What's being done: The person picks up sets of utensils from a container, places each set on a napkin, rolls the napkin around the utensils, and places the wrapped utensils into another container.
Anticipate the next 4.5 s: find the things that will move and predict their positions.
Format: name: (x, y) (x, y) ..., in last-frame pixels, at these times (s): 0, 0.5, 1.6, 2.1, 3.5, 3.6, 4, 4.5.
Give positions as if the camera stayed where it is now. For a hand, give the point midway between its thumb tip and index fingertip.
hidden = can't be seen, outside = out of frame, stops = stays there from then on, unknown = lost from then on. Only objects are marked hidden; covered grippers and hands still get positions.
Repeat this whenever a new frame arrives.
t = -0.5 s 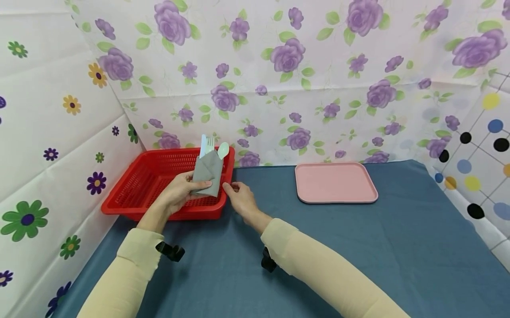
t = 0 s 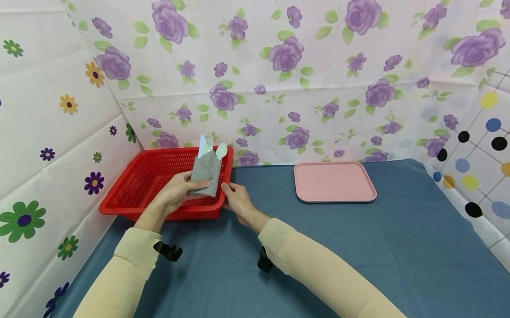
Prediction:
gray napkin-wrapped utensil set: (207, 169) (206, 174) (207, 178) (208, 182) (215, 189) stops
left hand: (208, 175) (206, 180) (203, 177) (207, 184) (213, 199) stops

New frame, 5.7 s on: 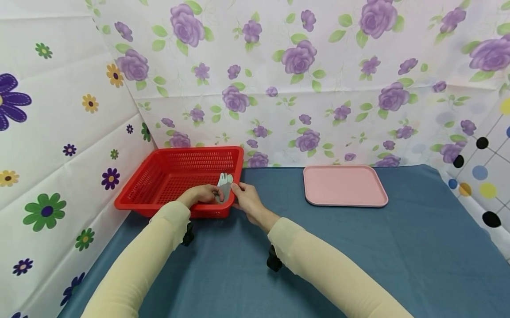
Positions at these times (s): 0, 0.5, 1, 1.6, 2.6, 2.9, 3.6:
left hand: (218, 201) (219, 201) (219, 201) (219, 202) (221, 195) (221, 188) (228, 160)
right hand: (229, 183) (229, 183) (229, 183) (229, 183) (229, 183) (230, 181) (252, 171)

